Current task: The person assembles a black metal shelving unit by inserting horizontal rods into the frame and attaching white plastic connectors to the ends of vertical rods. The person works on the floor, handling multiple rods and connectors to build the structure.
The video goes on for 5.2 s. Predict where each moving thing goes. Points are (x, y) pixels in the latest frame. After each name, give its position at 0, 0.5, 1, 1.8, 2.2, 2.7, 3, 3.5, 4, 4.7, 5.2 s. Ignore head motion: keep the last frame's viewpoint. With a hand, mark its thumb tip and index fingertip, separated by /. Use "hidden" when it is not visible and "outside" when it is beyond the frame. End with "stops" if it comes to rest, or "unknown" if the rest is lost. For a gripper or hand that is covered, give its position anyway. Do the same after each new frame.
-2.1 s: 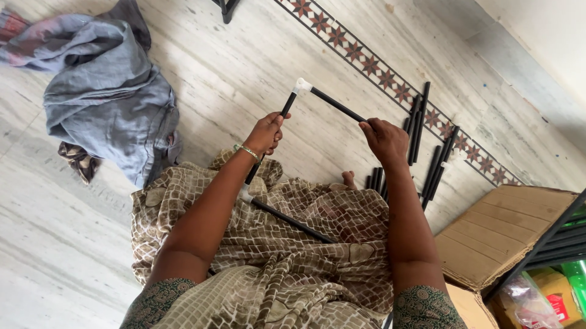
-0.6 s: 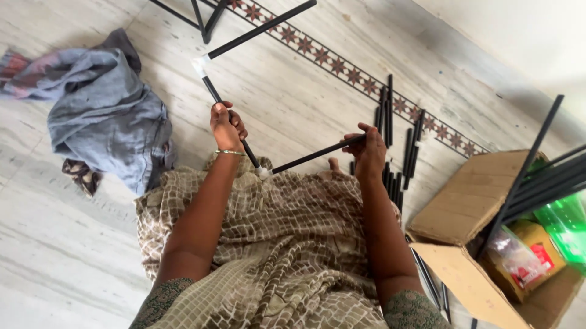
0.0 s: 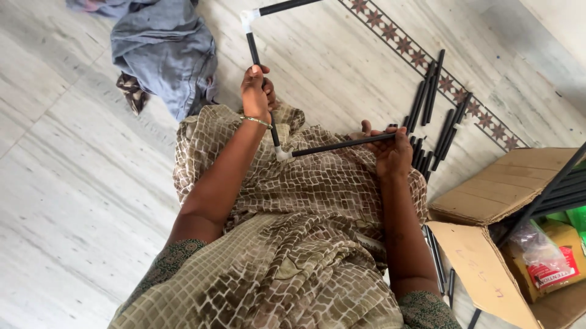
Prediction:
U-shaped black rod frame with white corners: (264, 87) (249, 104) (266, 111) (236, 207) (214, 173) (187, 130) (175, 163) (173, 168) (175, 152) stops
white plastic connector: hidden hidden hidden hidden (463, 322) (447, 268) (401, 171) (329, 130) (328, 125) (323, 130) (318, 122)
left hand: (255, 66)/(266, 74) (231, 86)/(245, 91) (238, 89)/(259, 101) (150, 131)/(155, 139) unknown
right hand: (405, 131)/(390, 131) (418, 141)/(385, 132) (364, 145)/(365, 130) (426, 246)/(427, 246) (465, 305)/(467, 316) (442, 265)/(447, 258) (413, 173)/(411, 166) (327, 128)/(330, 112) (326, 130)/(332, 113) (321, 131)/(329, 114) (317, 131)/(325, 116)

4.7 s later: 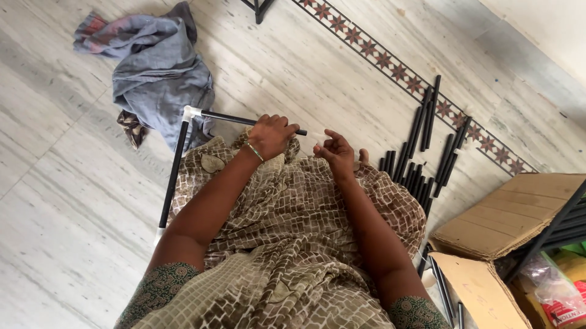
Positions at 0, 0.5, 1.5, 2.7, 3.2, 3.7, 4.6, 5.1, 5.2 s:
U-shaped black rod frame with white corners: (174, 174) (174, 173) (176, 172) (174, 171) (175, 171) (176, 170) (162, 177) (206, 194) (205, 203)
white plastic connector: (320, 147) (315, 140) (323, 145) (316, 140) (316, 140) (316, 140) (269, 85) (242, 64) (248, 70)
left hand: (290, 136)/(296, 128) (291, 136)/(296, 128) (289, 137)/(297, 129) (292, 138)/(299, 128) (293, 138)/(299, 129) (293, 138)/(300, 130) (251, 88)/(253, 83) (230, 76)/(227, 66) (235, 79)/(230, 67)
right hand: (318, 148)/(325, 131) (313, 148)/(321, 133) (311, 150)/(324, 138) (312, 150)/(315, 133) (314, 152)/(315, 133) (315, 151)/(316, 131) (326, 136)/(323, 127) (314, 155)/(307, 158) (309, 163)/(306, 166)

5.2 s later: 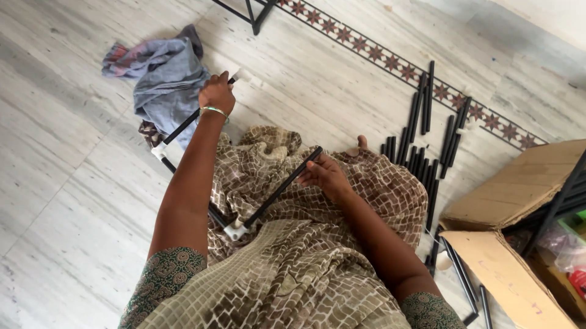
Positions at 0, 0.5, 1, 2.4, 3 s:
U-shaped black rod frame with white corners: (211, 208) (159, 208) (174, 142) (220, 64) (217, 69)
white plastic connector: (244, 76) (233, 127) (279, 86) (325, 43) (319, 33)
white plastic connector: (464, 130) (464, 130) (464, 130) (467, 121) (371, 100)
left hand: (232, 86)/(226, 74) (276, 199)/(269, 200) (261, 178)/(263, 176) (287, 137)/(292, 135) (299, 132)/(296, 129)
right hand: (310, 162)/(306, 166) (304, 197)/(307, 183) (445, 143)/(457, 146) (452, 139)/(464, 130) (377, 111)/(378, 99)

